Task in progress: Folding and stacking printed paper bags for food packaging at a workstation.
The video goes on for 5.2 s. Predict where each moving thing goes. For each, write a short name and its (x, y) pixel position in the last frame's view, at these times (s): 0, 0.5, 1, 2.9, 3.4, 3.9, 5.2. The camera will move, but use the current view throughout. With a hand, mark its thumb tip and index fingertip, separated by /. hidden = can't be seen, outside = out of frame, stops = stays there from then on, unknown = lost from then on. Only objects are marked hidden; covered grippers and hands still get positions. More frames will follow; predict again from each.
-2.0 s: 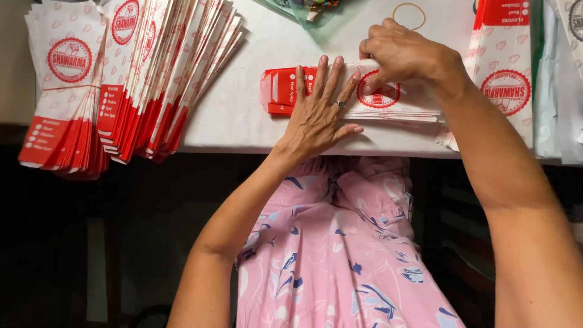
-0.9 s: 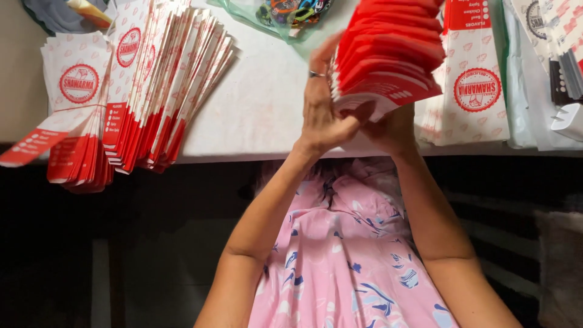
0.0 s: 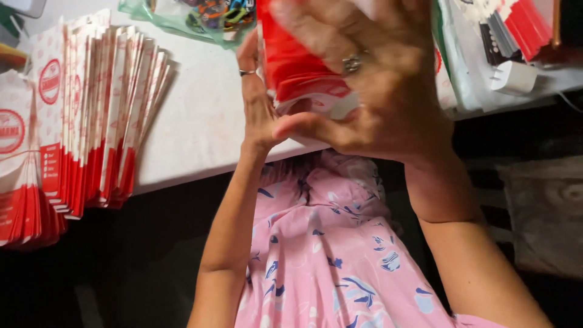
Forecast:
stack of red and white shawarma bags: (305, 64) (329, 64) (307, 65) hidden hidden (497, 83) hidden
smaller stack of shawarma bags: (444, 64) (444, 64) (444, 64) (422, 52) (424, 48) (418, 52) (412, 59)
left hand: (303, 119)/(255, 29) (307, 91)/(277, 34) (299, 94)/(286, 68) (389, 56)/(385, 49) (388, 48)/(391, 42) (400, 50)/(380, 42) (399, 52)/(379, 48)
right hand: (274, 125)/(296, 4) (306, 117)/(310, 73) (295, 121)/(291, 73) unknown

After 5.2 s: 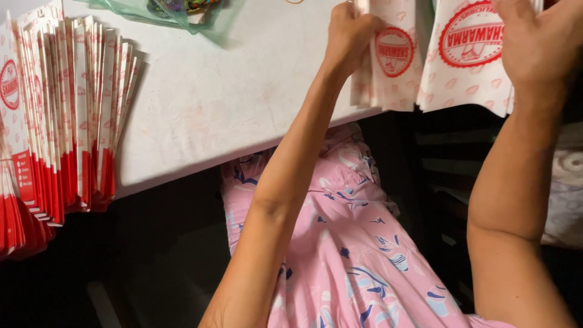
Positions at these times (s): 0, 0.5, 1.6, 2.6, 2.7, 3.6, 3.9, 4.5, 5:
stack of red and white shawarma bags: hidden (353, 42) (346, 47) (328, 54) (329, 53) (309, 81) (294, 67) (286, 72) (246, 96)
smaller stack of shawarma bags: (387, 36) (339, 38) hidden hidden hidden hidden hidden hidden hidden
left hand: (380, 27)/(357, 24) (351, 3)/(336, 30) (324, 88)/outside (310, 91)/outside (312, 90)/outside (283, 99)/(271, 65) (274, 91)/(261, 66) (259, 80)/(250, 75) (231, 93)/(216, 85)

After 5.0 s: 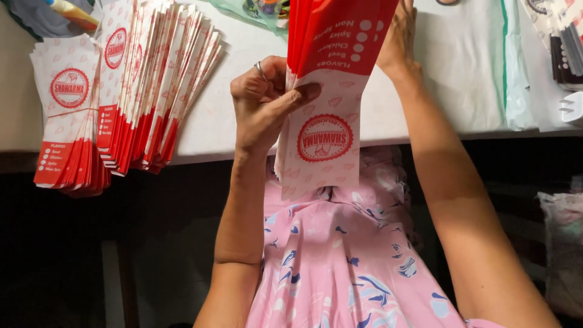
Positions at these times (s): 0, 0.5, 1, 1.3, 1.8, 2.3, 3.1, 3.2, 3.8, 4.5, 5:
stack of red and white shawarma bags: (328, 96) (332, 114) (347, 130) (349, 124) (357, 120) (370, 118) (371, 102) (368, 103) (360, 94) (469, 37) (472, 31)
rubber band: hidden hidden (363, 38) (398, 24) (362, 103) (339, 118) (345, 107) (345, 106) (359, 96) (475, 21) (474, 13)
left hand: (317, 90)/(303, 81) (329, 101)/(316, 67) (344, 119)/(361, 79) (336, 115)/(350, 97) (352, 131)/(348, 133) (350, 126)/(326, 135) (351, 127)/(324, 120) (348, 126)/(322, 122) (342, 105)/(334, 88) (379, 104)/(373, 83) (344, 108)/(340, 93)
right hand: (371, 25)/(372, 1) (441, 8)/outside (361, 108)/(355, 67) (371, 110)/(358, 68) (388, 121)/(404, 49) (380, 105)/(384, 72) (372, 110)/(383, 85) (370, 107)/(379, 85) (396, 98)/(402, 64) (481, 70)/(491, 37) (483, 47)/(485, 35)

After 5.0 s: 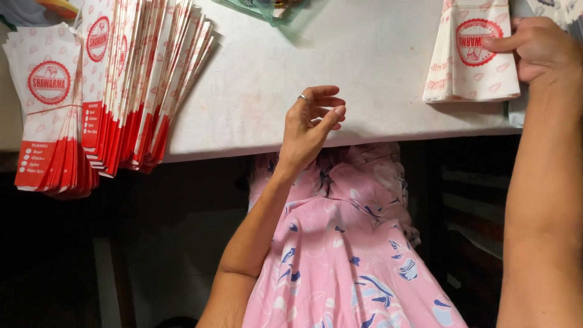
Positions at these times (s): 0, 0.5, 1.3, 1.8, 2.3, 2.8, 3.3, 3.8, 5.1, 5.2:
stack of red and white shawarma bags: (475, 27) (426, 40) stops
rubber band: (475, 6) (459, 11) stops
folded shawarma paper bag: hidden hidden (230, 74) (322, 94) (318, 98) (317, 91) (304, 105) (307, 88) hidden hidden
folded shawarma paper bag: hidden hidden hidden hidden hidden hidden (309, 122) (331, 81) (285, 110) (286, 109)
left hand: (341, 107)/(337, 91) (265, 90)/(255, 77) (198, 123)/(205, 116) (289, 125)/(282, 117) (278, 130)/(273, 120) (269, 116)/(267, 121) (276, 117)/(265, 112) (262, 109)/(264, 111) (105, 82)/(98, 90) (112, 90)/(109, 96)
right hand: (484, 42)/(486, 29) (463, 45)/outside (349, 103)/(342, 88) (374, 91)/(393, 64) (356, 114)/(359, 94) (360, 91)/(364, 78) (325, 105)/(322, 112) (421, 84)/(417, 50) (314, 134)/(298, 85) (314, 133)/(301, 85)

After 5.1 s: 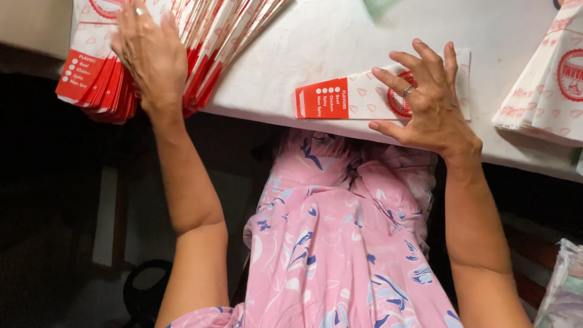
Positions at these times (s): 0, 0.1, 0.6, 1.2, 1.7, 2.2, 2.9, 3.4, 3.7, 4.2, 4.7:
folded shawarma paper bag: (378, 97) (380, 96) (406, 86) (406, 86) (406, 86) (406, 86) hidden hidden hidden hidden hidden
bunch of nested shawarma paper bags: (155, 18) (165, 15) (402, 96) (402, 124) (402, 134) (405, 145) (415, 195) (398, 164) (395, 162) (403, 160) (418, 226)
folded shawarma paper bag: hidden hidden hidden hidden hidden (415, 113) (392, 91) stops
folded shawarma paper bag: hidden hidden hidden hidden hidden hidden hidden hidden hidden (403, 138) (407, 73)
left hand: (172, 17)/(163, 24) (176, 27)/(172, 33) (333, 125)/(324, 121) (339, 128)/(337, 126) (350, 136)/(342, 129) (361, 118)/(360, 117) (366, 108)/(361, 109) (374, 156)/(371, 157) (376, 159)/(375, 154) (381, 138)/(375, 138) (365, 66)/(360, 71)
right hand: (371, 129)/(374, 72) (372, 128)/(377, 74) (463, 100)/(450, 30) (509, 137)/(483, 65) (443, 134)/(513, 101) (401, 146)/(405, 153) (439, 208)/(424, 204) (400, 169)/(409, 149) (398, 157)/(407, 148) (411, 155)/(421, 157) (427, 234)/(427, 239)

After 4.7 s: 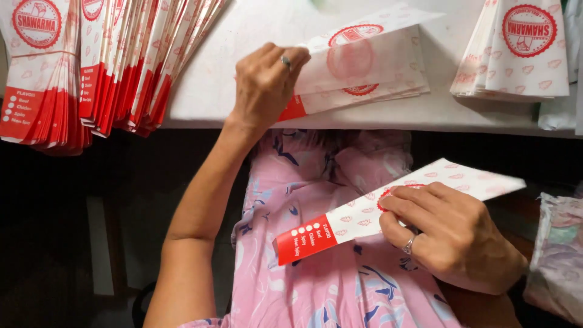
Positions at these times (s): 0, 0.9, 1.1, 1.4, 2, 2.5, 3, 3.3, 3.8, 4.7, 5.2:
bunch of nested shawarma paper bags: (378, 210) (357, 156) (357, 156) (368, 183) (376, 154) (360, 148) (360, 150) (367, 172) (376, 174) (367, 144) (386, 186)
folded shawarma paper bag: (346, 56) (338, 71) (338, 71) hidden hidden hidden hidden hidden hidden hidden hidden
folded shawarma paper bag: hidden hidden hidden (349, 87) (342, 77) (341, 75) (341, 75) hidden hidden hidden hidden
folded shawarma paper bag: hidden hidden hidden hidden hidden hidden hidden (362, 89) (349, 68) stops
folded shawarma paper bag: hidden hidden hidden hidden hidden hidden hidden hidden hidden (367, 119) (351, 59)
left hand: (308, 55)/(304, 60) (341, 152)/(339, 149) (346, 153)/(340, 146) (314, 58)/(307, 60) (334, 108)/(322, 100) (347, 143)/(344, 140) (350, 148)/(346, 141) (325, 68)/(321, 67) (338, 102)/(319, 98) (336, 119)/(338, 115) (320, 80)/(311, 87)
right hand: (388, 217)/(390, 221) (361, 156)/(370, 142) (364, 145)/(370, 137) (377, 202)/(383, 204) (388, 155)/(386, 160) (367, 147)/(373, 127) (376, 133)/(379, 129) (377, 181)/(382, 184) (398, 173)/(389, 177) (378, 137)/(388, 144) (398, 191)/(391, 197)

